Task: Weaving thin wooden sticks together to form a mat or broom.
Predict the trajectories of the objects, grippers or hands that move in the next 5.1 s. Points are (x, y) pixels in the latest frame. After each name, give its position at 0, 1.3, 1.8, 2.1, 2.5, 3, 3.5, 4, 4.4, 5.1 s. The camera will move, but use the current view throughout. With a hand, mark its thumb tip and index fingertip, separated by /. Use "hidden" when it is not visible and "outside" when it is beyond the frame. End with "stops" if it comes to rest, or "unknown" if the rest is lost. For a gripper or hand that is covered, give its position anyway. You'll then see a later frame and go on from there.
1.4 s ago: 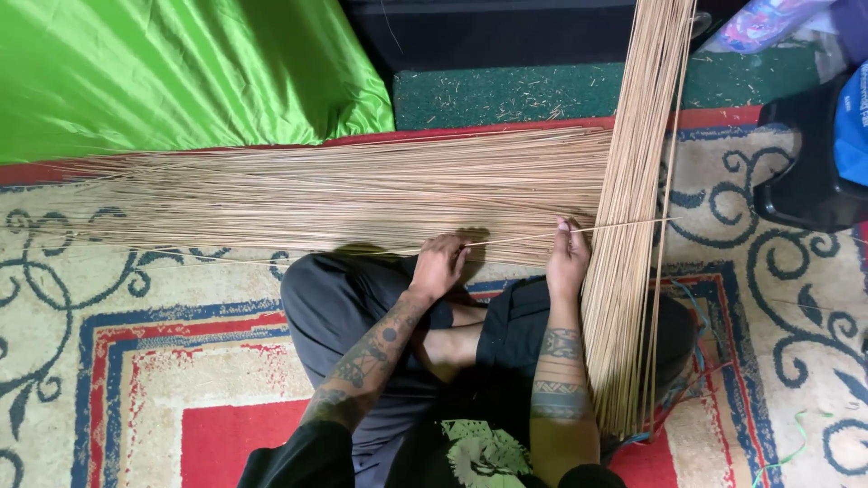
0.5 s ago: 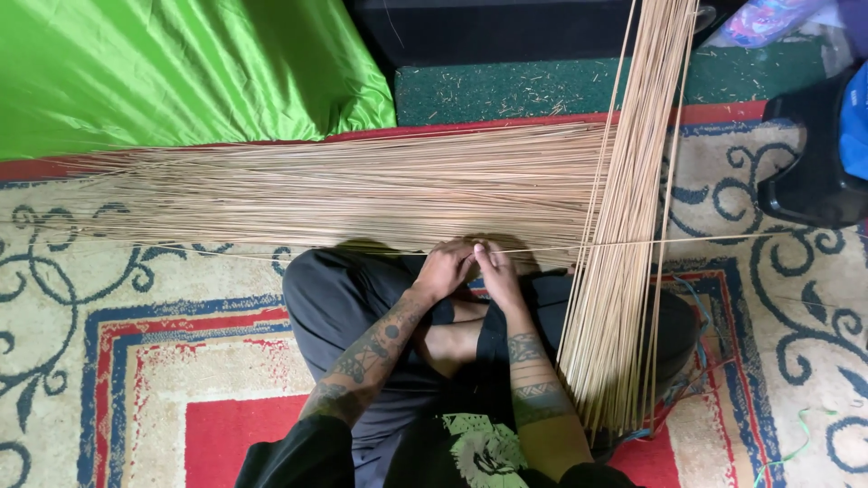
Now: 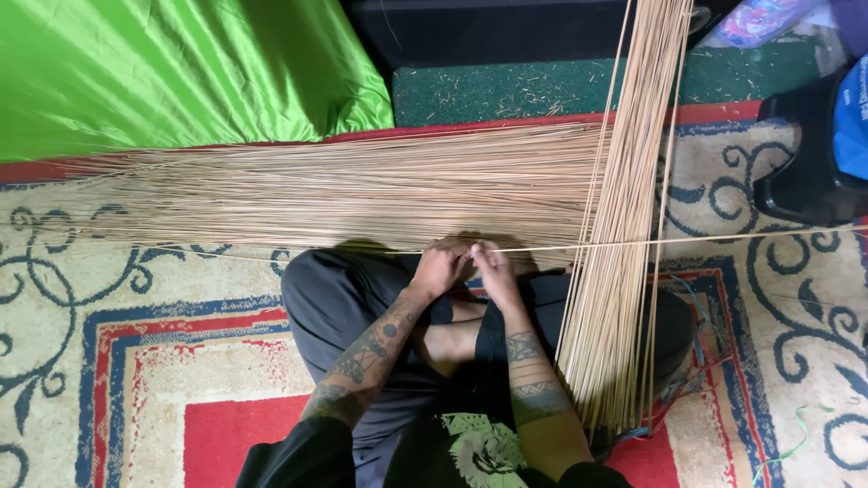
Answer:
thin wooden stick: (576, 245) (641, 289) (634, 250) (627, 263) (613, 252) (600, 262) (575, 253) (548, 249) (519, 243) (506, 247)
left hand: (475, 252)/(470, 258) (393, 220)/(382, 210) (376, 216)/(377, 207) (373, 216)/(380, 206) (384, 212)/(387, 202) (398, 215)/(402, 208) (425, 220)/(428, 214) (427, 227)/(431, 224) (422, 226)/(426, 223) (445, 231)/(450, 225)
right hand: (473, 248)/(475, 243) (531, 243)/(522, 237) (508, 242)/(500, 240) (514, 241)/(506, 236) (511, 241)/(505, 234) (507, 241)/(503, 234) (507, 243)/(505, 235) (505, 243)/(503, 235) (516, 240)/(514, 231) (495, 246)/(493, 237)

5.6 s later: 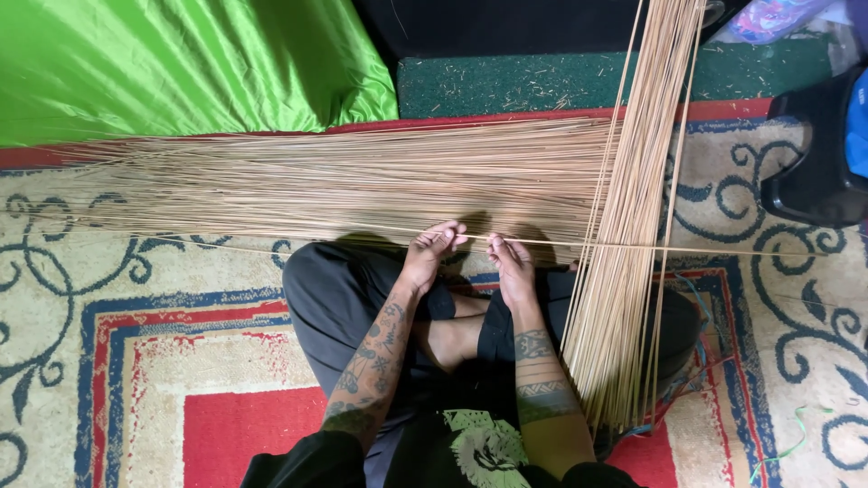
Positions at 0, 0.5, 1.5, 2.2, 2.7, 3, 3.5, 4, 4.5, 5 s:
thin wooden stick: (502, 239) (442, 233) (430, 226) (314, 231) (394, 79) (637, 98) (592, 127) (642, 177) hidden hidden
left hand: (452, 229)/(456, 222) (442, 226)/(449, 227) (425, 220)/(431, 214) (363, 222)/(365, 215) (346, 227)/(342, 201) (495, 291)/(507, 287) (508, 335)/(505, 341) (602, 333)/(591, 343) (544, 278)/(535, 286) (432, 233)/(434, 226)
right hand: (495, 239)/(494, 233) (508, 236)/(506, 232) (519, 235)/(516, 226) (499, 265)/(519, 254) (497, 246)/(487, 238) (537, 241)/(530, 231) (545, 244)/(541, 235) (610, 271)/(623, 251) (548, 252)/(551, 235) (459, 244)/(459, 242)

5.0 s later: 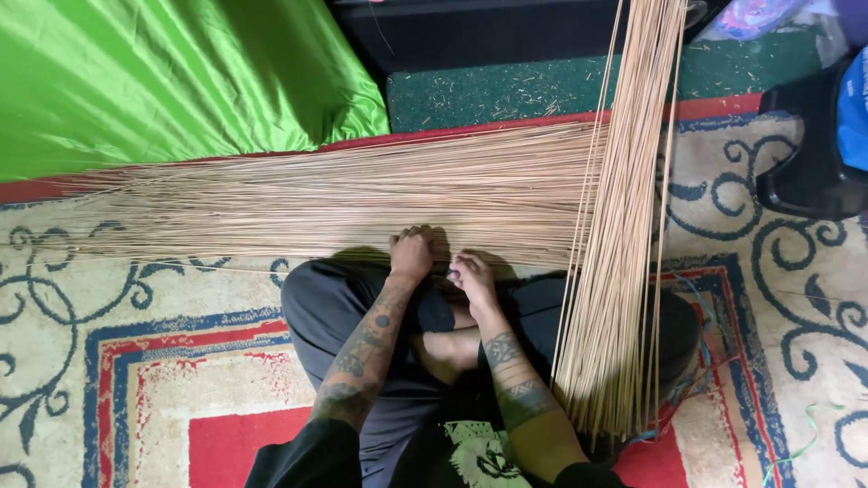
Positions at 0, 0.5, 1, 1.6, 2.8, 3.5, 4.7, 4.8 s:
thin wooden stick: hidden (277, 246) (360, 260) (486, 260) (605, 241) (650, 226) (659, 231) (659, 232)
left hand: (428, 248)/(430, 241) (400, 220)/(401, 215) (474, 260)/(473, 252) (473, 263)/(476, 259) (470, 259)/(467, 266) (466, 254)/(463, 258) (458, 254)/(460, 252) (466, 255)/(465, 260)
right hand: (455, 259)/(456, 256) (457, 260)/(457, 258) (476, 257)/(474, 241) (491, 249)/(491, 239) (473, 253)/(476, 242) (493, 249)/(491, 241) (496, 246)/(491, 241) (478, 249)/(479, 242)

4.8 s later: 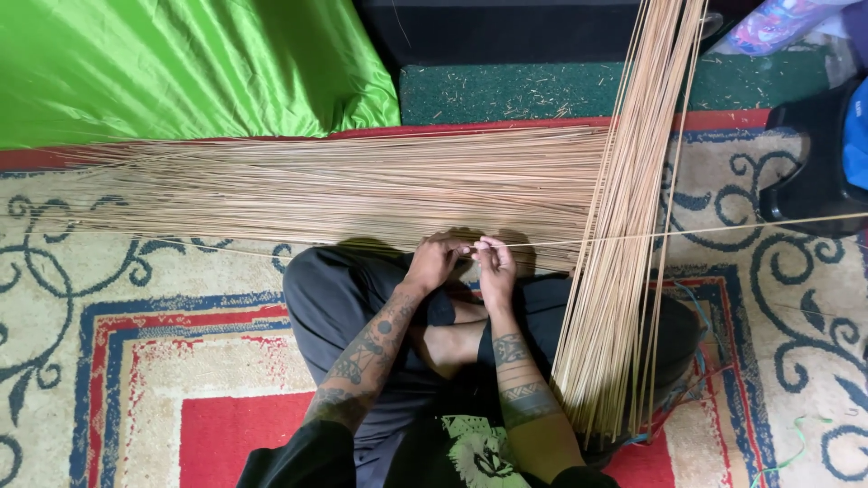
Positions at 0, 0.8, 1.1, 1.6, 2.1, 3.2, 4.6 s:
thin wooden stick: (662, 233) (641, 276) (634, 275) (624, 272) (617, 271) (574, 262) (508, 245)
left hand: (470, 248)/(469, 253) (406, 220)/(411, 213) (400, 213)/(404, 212) (395, 214)/(400, 210) (396, 215)/(401, 210) (419, 215)/(424, 210) (421, 224)/(428, 228)
right hand: (482, 243)/(483, 236) (502, 241)/(504, 235) (495, 242)/(494, 237) (490, 241)/(489, 234) (491, 240)/(490, 233) (487, 242)/(486, 234) (504, 240)/(499, 236)

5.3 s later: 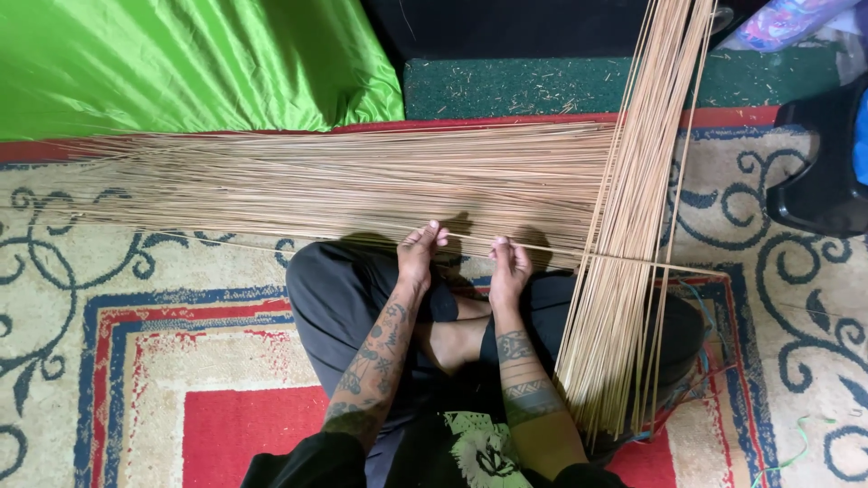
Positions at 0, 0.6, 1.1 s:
thin wooden stick: (423, 232) (367, 220) (326, 215)
left hand: (433, 223)/(437, 226) (452, 230)/(446, 225) (431, 224)/(431, 220)

